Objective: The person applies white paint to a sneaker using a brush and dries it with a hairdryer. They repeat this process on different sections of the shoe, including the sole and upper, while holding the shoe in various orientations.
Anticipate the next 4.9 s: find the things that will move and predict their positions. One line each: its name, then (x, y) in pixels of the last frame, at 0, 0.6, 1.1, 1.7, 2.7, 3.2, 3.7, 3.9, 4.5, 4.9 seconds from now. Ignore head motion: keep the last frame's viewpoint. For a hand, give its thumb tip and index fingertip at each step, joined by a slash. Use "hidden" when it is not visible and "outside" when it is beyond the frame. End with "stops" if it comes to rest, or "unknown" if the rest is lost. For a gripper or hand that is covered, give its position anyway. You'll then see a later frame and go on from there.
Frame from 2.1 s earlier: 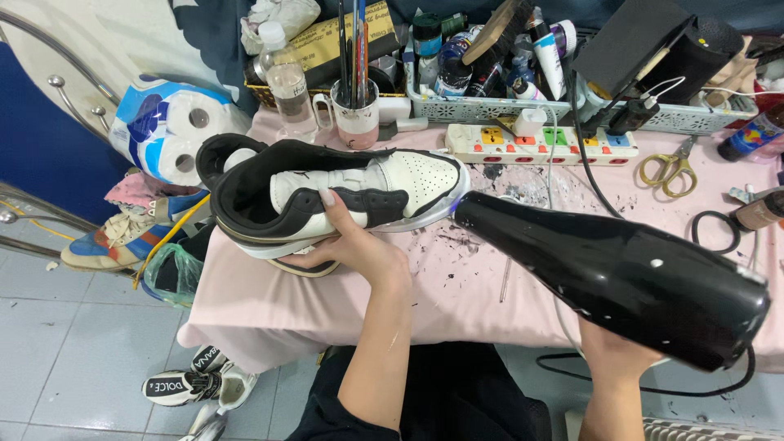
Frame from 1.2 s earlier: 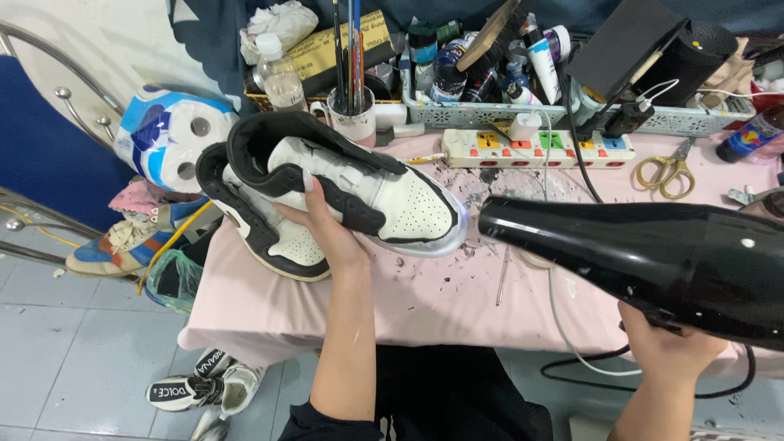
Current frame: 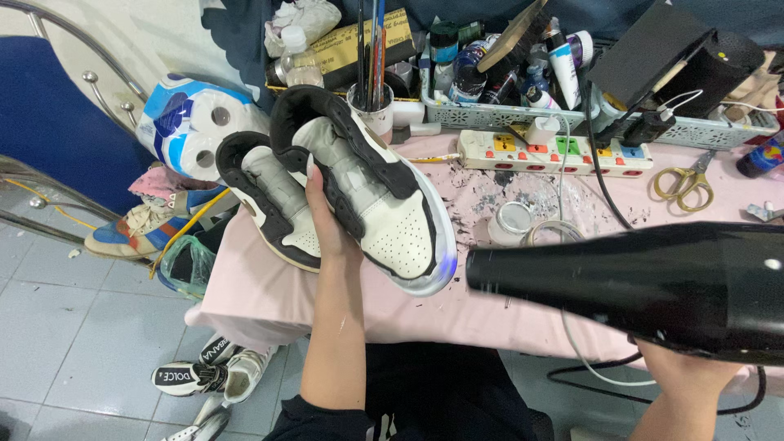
black and white sneaker with white sole: (364, 190) (360, 191) (343, 210) (349, 209) (381, 189) (387, 188) (387, 185) (384, 183) (390, 187) (388, 188)
black hairdryer: (680, 288) (694, 221) (648, 202) (633, 201) (689, 214) (709, 198) (702, 174) (689, 207) (693, 155) (630, 192)
left hand: (309, 173)/(341, 149) (344, 187)/(275, 202) (366, 203)/(264, 235) (385, 225)/(368, 197) (395, 176)/(359, 160) (386, 191)/(350, 176) (385, 195)/(348, 180) (389, 191)/(354, 178) (384, 200)/(347, 192) (383, 207)/(345, 201)
right hand: (635, 310)/(696, 281) (655, 271)/(674, 266) (616, 254)/(630, 260) (605, 255)/(618, 258) (651, 261)/(679, 255) (681, 262)/(704, 254) (673, 247)/(698, 231) (658, 256)/(687, 247) (672, 222)/(687, 221) (614, 232)/(640, 226)

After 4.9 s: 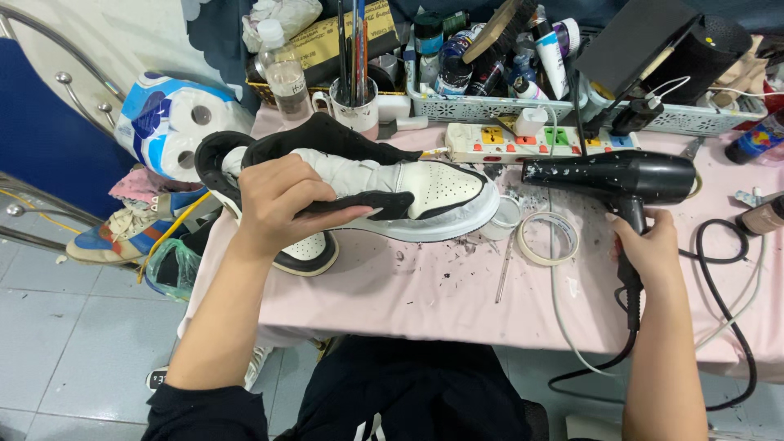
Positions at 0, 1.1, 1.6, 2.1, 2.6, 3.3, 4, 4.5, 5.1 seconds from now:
thin paintbrush: (506, 256) (512, 254) (567, 237) (577, 215) (547, 209) (544, 208) (608, 232) (527, 273) (485, 277)
left hand: (366, 204)/(325, 198) (393, 203)/(375, 176) (393, 201)/(380, 173) (393, 190)/(384, 169) (396, 192)/(386, 172) (397, 192)/(387, 171) (397, 186)/(386, 166) stops
right hand: (611, 219)/(637, 213) (503, 269)/(520, 241) (564, 273)/(554, 245) (577, 214)/(576, 206) (519, 209)/(527, 207) (523, 206)/(530, 208) (596, 219)/(585, 225) (514, 265)/(521, 267) (469, 267)/(481, 263)

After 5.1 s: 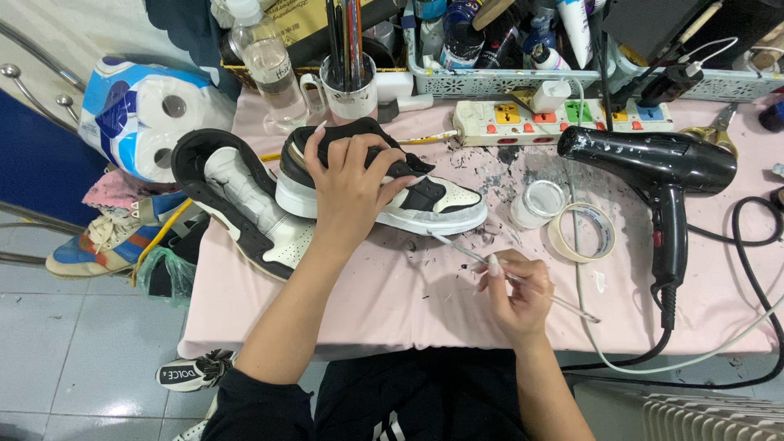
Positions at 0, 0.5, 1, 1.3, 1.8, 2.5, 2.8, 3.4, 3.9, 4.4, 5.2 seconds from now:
thin paintbrush: (514, 277) (521, 276) (539, 275) (555, 275) (541, 277) (565, 284) (529, 283) (501, 275) (534, 274) (595, 263) (572, 262)
right hand: (498, 268)/(512, 264) (498, 264)/(508, 261) (512, 262)/(522, 259) (536, 263)/(549, 263) (522, 264)/(537, 265) (548, 265)/(561, 270) (505, 266)/(522, 268) (484, 263)/(495, 263) (509, 257)/(524, 257) (590, 248)/(600, 256) (561, 242)/(567, 254)

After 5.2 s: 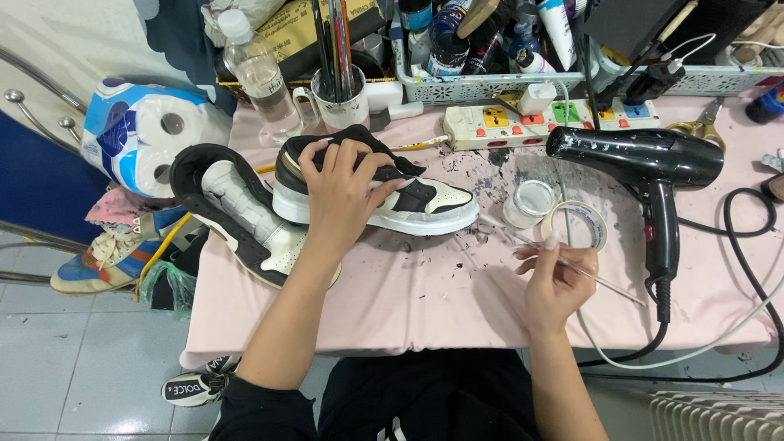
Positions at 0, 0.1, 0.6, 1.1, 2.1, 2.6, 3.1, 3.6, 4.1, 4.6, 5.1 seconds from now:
black and white sneaker with white sole: (374, 186) (375, 186) (374, 187) (373, 187) (407, 178) (419, 181) (409, 184) (407, 186) (408, 187) (411, 188) (407, 203)
thin paintbrush: (564, 261) (569, 267) (573, 256) (550, 258) (603, 195) (593, 174) (649, 182) (596, 183) (597, 182) (604, 181) (614, 179)
left hand: (402, 183)/(386, 164) (402, 182)/(386, 163) (403, 183)/(386, 164) (401, 184)/(384, 166) (409, 178)/(392, 157) (410, 172)/(389, 153) (397, 177)/(378, 161) (393, 176)/(374, 161) (397, 176)/(377, 163) (404, 189)/(383, 173) (401, 229)/(389, 202)
right hand: (551, 242)/(558, 253) (559, 247)/(567, 257) (559, 238)/(569, 245) (534, 241)/(544, 249) (572, 195)/(585, 196) (575, 170)/(588, 174) (628, 168)/(632, 184) (571, 175)/(584, 184) (576, 173)/(588, 179) (577, 171)/(589, 178) (583, 165)/(595, 180)

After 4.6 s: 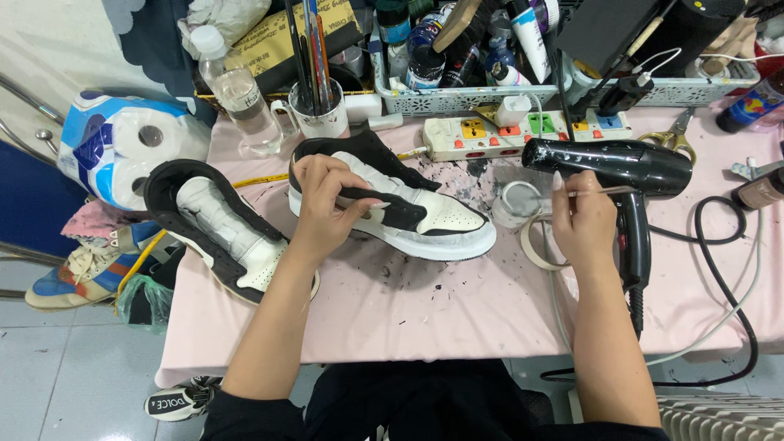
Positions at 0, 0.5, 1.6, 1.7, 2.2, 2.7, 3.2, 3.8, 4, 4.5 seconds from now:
black and white sneaker with white sole: (390, 202) (386, 216) (384, 205) (380, 197) (371, 202) (367, 202) stops
thin paintbrush: (578, 194) (589, 192) (597, 198) (600, 199) (571, 203) (558, 199) (586, 237) (541, 250) (558, 251) (554, 259)
left hand: (382, 202)/(361, 187) (380, 243)/(368, 216) (356, 170)/(378, 161) (346, 172)/(367, 159) (343, 189)/(360, 174) (344, 190)/(359, 173) (342, 190)/(357, 173) (335, 209)/(350, 193) stops
right hand: (553, 184)/(565, 191) (559, 178)/(570, 192) (569, 181)/(577, 193) (575, 182)/(583, 194) (548, 193)/(557, 199) (539, 194)/(548, 194) (587, 218)/(594, 224) (516, 237)/(522, 239) (531, 233)/(539, 239) (530, 239)/(538, 249)

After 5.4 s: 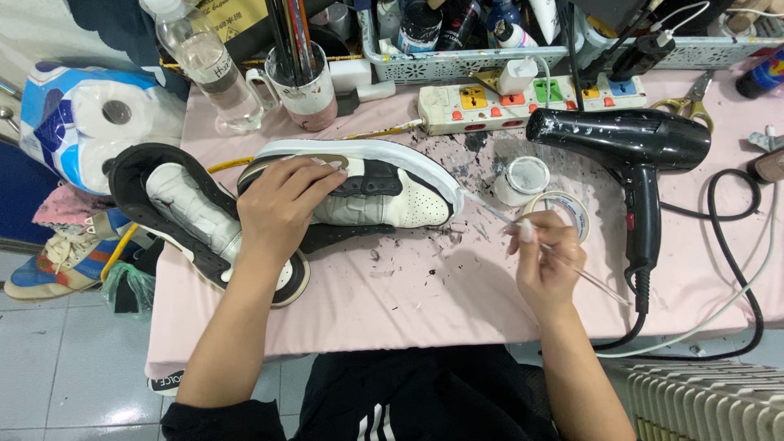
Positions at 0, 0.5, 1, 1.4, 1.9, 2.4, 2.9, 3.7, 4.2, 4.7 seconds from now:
black and white sneaker with white sole: (350, 191) (351, 190) (356, 172) (357, 164) (359, 165) (359, 165) (356, 183) (361, 156) stops
thin paintbrush: (546, 247) (547, 256) (526, 261) (532, 230) (531, 232) (513, 257) (649, 247) (563, 169) (589, 190) (542, 290)
small jar of white paint: (522, 180) (522, 180) (522, 180) (522, 180) (522, 180) (522, 180) (522, 180) (518, 180) (458, 220) (442, 211)
left hand: (321, 187)/(338, 172) (320, 187)/(339, 171) (334, 151)/(348, 140) (345, 137)/(356, 125) (346, 137)/(357, 124) (345, 137)/(355, 124) (331, 171)/(347, 158) (393, 179)/(411, 146) (451, 242)/(455, 183) (437, 232)/(431, 175)
right hand: (527, 230)/(538, 237) (526, 235)/(535, 240) (515, 241)/(528, 249) (518, 217)/(523, 222) (512, 218)/(516, 226) (496, 232)/(503, 243) (651, 237)/(648, 242) (506, 200)/(548, 176) (565, 255)/(576, 235) (506, 256)/(514, 252)

